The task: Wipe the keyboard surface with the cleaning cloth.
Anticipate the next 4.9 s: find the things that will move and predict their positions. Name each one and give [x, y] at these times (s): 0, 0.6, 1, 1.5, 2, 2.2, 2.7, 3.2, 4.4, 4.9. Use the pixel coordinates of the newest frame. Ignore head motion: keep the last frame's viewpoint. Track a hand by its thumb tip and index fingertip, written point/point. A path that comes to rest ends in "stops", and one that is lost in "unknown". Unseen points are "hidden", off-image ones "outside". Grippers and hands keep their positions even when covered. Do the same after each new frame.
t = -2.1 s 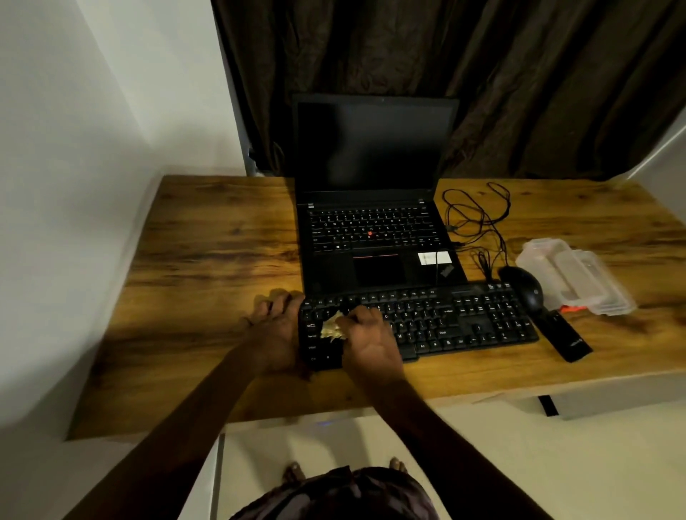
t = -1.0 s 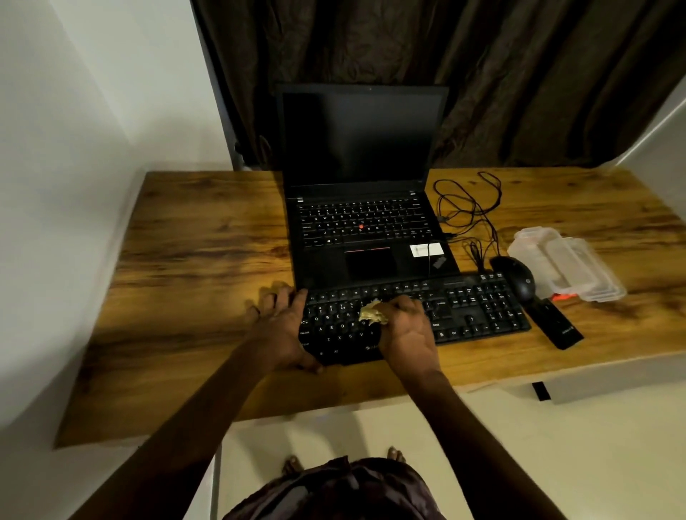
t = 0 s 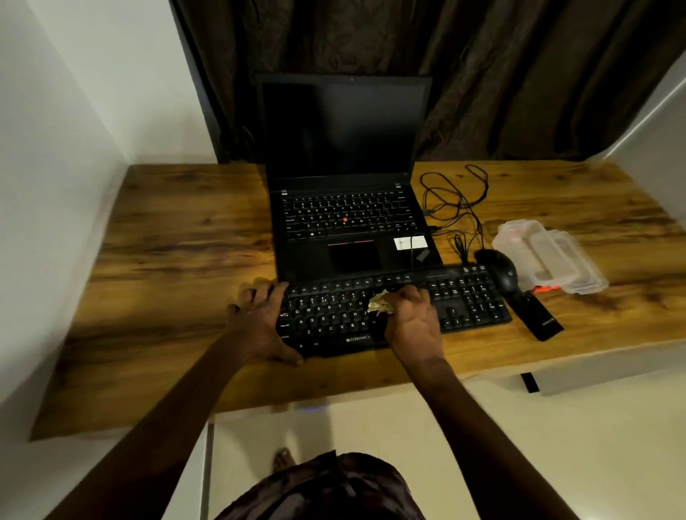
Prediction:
yellow cleaning cloth: [382, 302] [399, 307] [372, 314] [374, 317] [342, 325] [352, 318] [325, 320] [311, 333] [290, 343] [334, 336]
left hand: [300, 363]/[285, 280] [301, 365]/[286, 281] [302, 366]/[285, 282] [302, 366]/[286, 282] [302, 365]/[287, 281] [302, 366]/[286, 282] [302, 364]/[285, 281] [303, 365]/[286, 281] [279, 359]/[274, 278] [292, 366]/[276, 280]
right hand: [391, 316]/[383, 294] [410, 322]/[405, 300] [386, 329]/[379, 304] [381, 333]/[372, 308] [350, 335]/[343, 314] [363, 333]/[355, 310] [328, 336]/[330, 310] [316, 350]/[315, 326] [299, 358]/[291, 334] [341, 345]/[334, 328]

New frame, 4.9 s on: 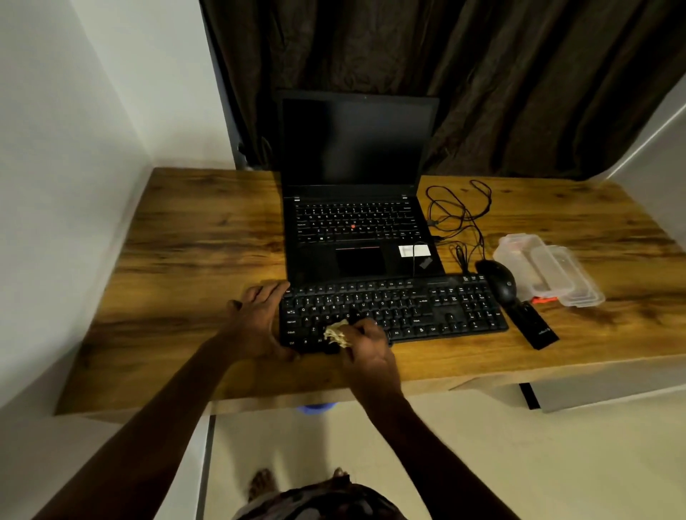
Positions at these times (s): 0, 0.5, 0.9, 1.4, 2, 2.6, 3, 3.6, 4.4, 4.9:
yellow cleaning cloth: [338, 333] [367, 329] [384, 330] [380, 330] [389, 339] [407, 330] [427, 326] [435, 316] [452, 308] [436, 300]
left hand: [298, 360]/[286, 279] [296, 361]/[285, 279] [358, 357]/[348, 279] [355, 358]/[349, 278] [355, 359]/[349, 277] [356, 358]/[349, 277] [355, 358]/[349, 278] [391, 357]/[377, 275] [391, 357]/[381, 273] [395, 357]/[386, 274]
right hand: [344, 343]/[338, 327] [376, 340]/[366, 320] [393, 346]/[382, 322] [389, 345]/[384, 321] [395, 358]/[393, 328] [407, 350]/[406, 322] [431, 347]/[428, 318] [454, 331]/[439, 310] [468, 327]/[460, 308] [451, 311]/[442, 296]

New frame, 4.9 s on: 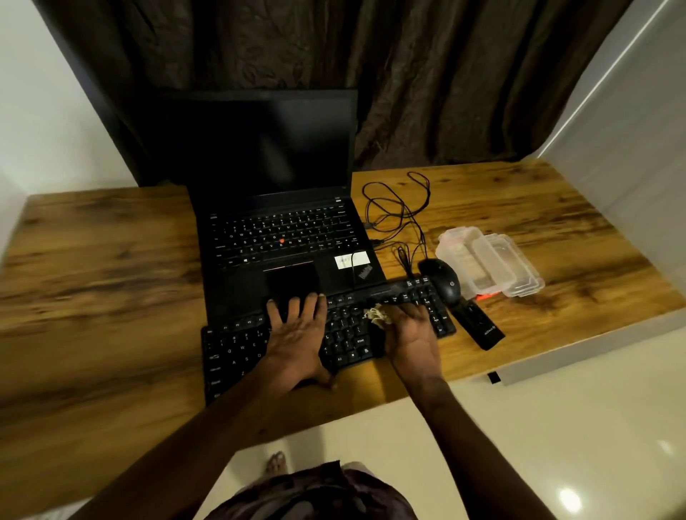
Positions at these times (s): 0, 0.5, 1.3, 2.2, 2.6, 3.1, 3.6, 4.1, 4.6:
yellow cleaning cloth: [377, 315] [397, 298] [391, 291] [397, 283] [417, 276] [420, 280] [421, 283] [417, 296] [420, 304]
left hand: [337, 388]/[320, 293] [336, 386]/[322, 292] [335, 388]/[325, 290] [370, 370]/[332, 280] [404, 356]/[378, 275] [401, 356]/[375, 275] [402, 357]/[376, 275] [401, 356]/[375, 279] [402, 356]/[376, 281]
right hand: [393, 326]/[383, 311] [412, 306]/[402, 285] [409, 302]/[396, 282] [413, 288]/[399, 271] [426, 283]/[433, 272] [429, 286]/[434, 277] [430, 293]/[421, 275] [433, 298]/[416, 287] [432, 307]/[417, 292]

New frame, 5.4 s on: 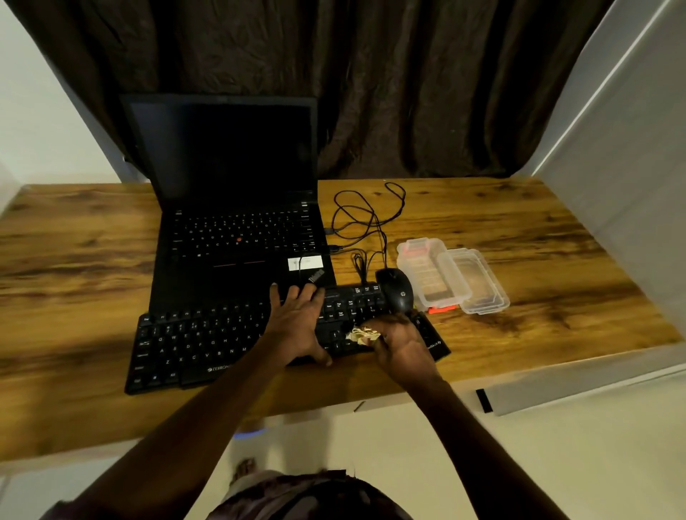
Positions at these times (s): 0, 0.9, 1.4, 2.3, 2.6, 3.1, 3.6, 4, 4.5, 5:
yellow cleaning cloth: [363, 336] [340, 300] [343, 301] [365, 305] [379, 309] [374, 315] [371, 317] [350, 324] [358, 329] [363, 335]
right hand: [373, 342]/[360, 322] [348, 304]/[347, 290] [351, 306]/[356, 294] [374, 314]/[378, 301] [382, 317]/[392, 308] [375, 326]/[380, 312] [370, 328]/[378, 313] [354, 327]/[356, 309] [365, 339]/[363, 320] [366, 349]/[366, 330]

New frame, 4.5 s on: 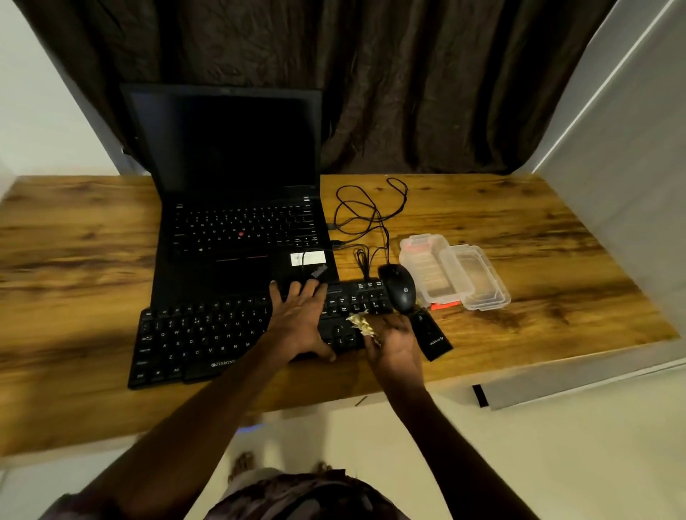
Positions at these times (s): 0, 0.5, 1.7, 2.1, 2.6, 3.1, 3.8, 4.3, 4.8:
yellow cleaning cloth: [361, 325] [367, 331] [366, 337] [367, 339] [351, 327] [258, 325] [135, 333] [254, 311] [358, 304]
left hand: [336, 360]/[325, 281] [336, 359]/[324, 280] [336, 358]/[323, 280] [313, 366]/[296, 283] [177, 400]/[161, 298] [129, 405]/[134, 306] [126, 398]/[110, 287] [127, 402]/[117, 292] [131, 402]/[123, 295]
right hand: [368, 335]/[367, 316] [369, 345]/[369, 325] [370, 353]/[368, 334] [373, 354]/[371, 335] [349, 351]/[350, 328] [257, 350]/[256, 323] [139, 359]/[120, 320] [281, 330]/[251, 294] [369, 342]/[362, 307]

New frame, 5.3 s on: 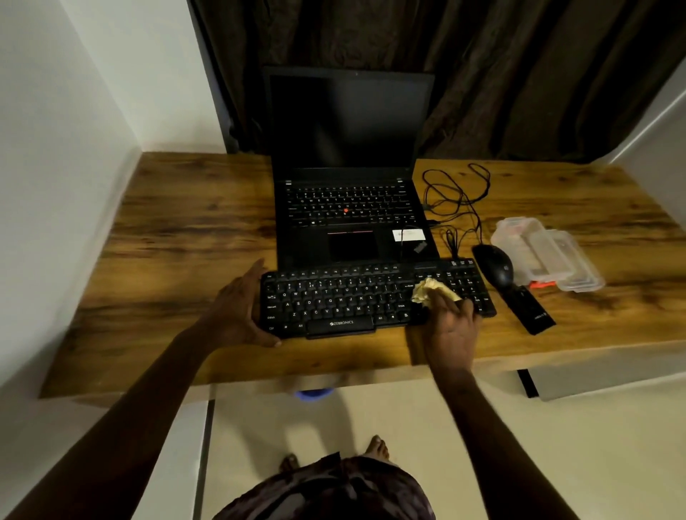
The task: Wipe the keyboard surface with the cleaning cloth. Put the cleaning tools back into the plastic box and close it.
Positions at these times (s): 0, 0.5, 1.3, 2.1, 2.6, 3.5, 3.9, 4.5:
yellow cleaning cloth: [433, 292] [306, 302] [304, 298] [407, 294] [480, 284] [520, 255] [524, 258] [520, 263]
left hand: [283, 348]/[262, 259] [284, 346]/[261, 260] [282, 348]/[260, 259] [279, 350]/[283, 272] [365, 305]/[336, 249] [517, 265]/[521, 229] [518, 266]/[521, 231] [517, 266]/[524, 225]
right hand: [422, 328]/[430, 296] [303, 330]/[304, 300] [289, 300]/[305, 292] [403, 295]/[412, 290] [485, 288]/[492, 287] [530, 237]/[525, 227] [531, 237]/[534, 210] [519, 255]/[513, 246]

